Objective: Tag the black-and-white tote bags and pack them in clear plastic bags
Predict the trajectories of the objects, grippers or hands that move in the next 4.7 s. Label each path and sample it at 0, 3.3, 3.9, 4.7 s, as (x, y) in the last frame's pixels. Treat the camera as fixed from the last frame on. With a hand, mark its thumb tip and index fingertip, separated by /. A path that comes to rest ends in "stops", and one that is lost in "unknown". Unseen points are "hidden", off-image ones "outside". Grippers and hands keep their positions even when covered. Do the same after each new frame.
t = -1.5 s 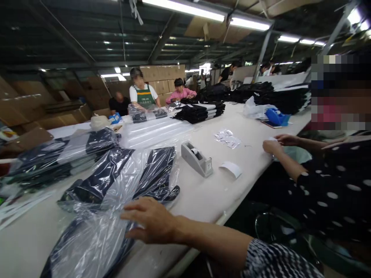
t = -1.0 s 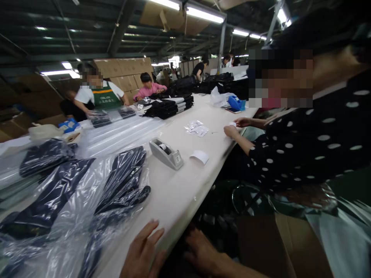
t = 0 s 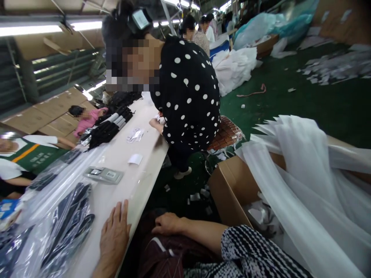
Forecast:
black-and-white tote in clear plastic bag: (43, 239) (43, 239) outside outside
left hand: (124, 221)/(125, 203) outside (47, 267)/(44, 260) (61, 260)/(47, 260)
right hand: (152, 234)/(158, 231) (64, 223)/(76, 220) (44, 259)/(64, 244) (66, 245)/(59, 252)

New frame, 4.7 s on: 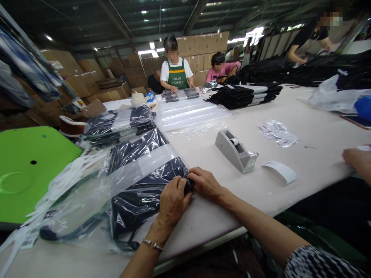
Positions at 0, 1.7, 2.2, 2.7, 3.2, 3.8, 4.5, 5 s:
black-and-white tote in clear plastic bag: (142, 175) (134, 177) (126, 179) (123, 174) (125, 175) (124, 177) (123, 181) (128, 178)
piece of clear tape: hidden hidden hidden hidden (257, 154) (242, 175) (171, 196) hidden
left hand: (189, 190)/(187, 182) (169, 196)/(171, 190) (164, 199)/(171, 193) (163, 200)/(170, 193) (164, 199)/(169, 193) (163, 196)/(170, 193) (170, 195)/(172, 191) (169, 194)/(174, 190)

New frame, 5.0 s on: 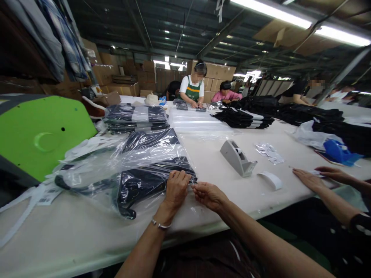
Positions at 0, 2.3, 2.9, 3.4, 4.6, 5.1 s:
black-and-white tote in clear plastic bag: (154, 159) (158, 172) (154, 159) (154, 158) (161, 151) (163, 155)
left hand: (186, 178)/(190, 176) (100, 172)/(107, 171) (142, 221)/(143, 219) (154, 202)/(140, 195) (156, 198)/(156, 196) (164, 200)/(161, 194)

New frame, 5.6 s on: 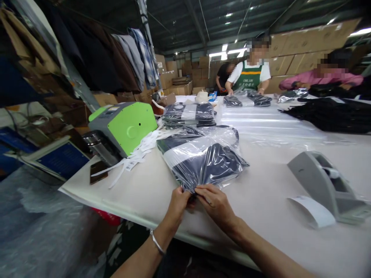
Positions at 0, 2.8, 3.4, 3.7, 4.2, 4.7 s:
black-and-white tote in clear plastic bag: (198, 154) (202, 157) (194, 157) stops
piece of clear tape: hidden outside (210, 191) (209, 191) (209, 197) hidden
left hand: (196, 188)/(193, 189) (211, 190)/(205, 187) (209, 190)/(207, 190) (208, 189)/(207, 188) (203, 184)/(202, 181) (203, 186)/(202, 184)
right hand: (199, 195)/(194, 191) outside (211, 189)/(217, 199) (210, 189)/(218, 199) (208, 204)/(220, 200) (203, 199)/(207, 190)

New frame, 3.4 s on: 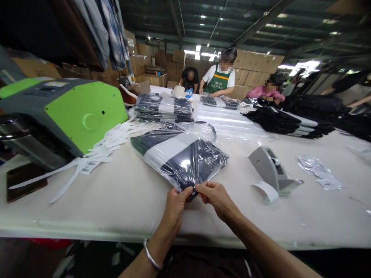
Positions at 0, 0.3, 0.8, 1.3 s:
left hand: (194, 187)/(190, 187) (192, 186)/(190, 184) (187, 181)/(185, 178) (188, 183)/(184, 181)
right hand: (196, 185)/(202, 194) (194, 186)/(202, 194) (194, 201)/(204, 195) (188, 197)/(190, 187)

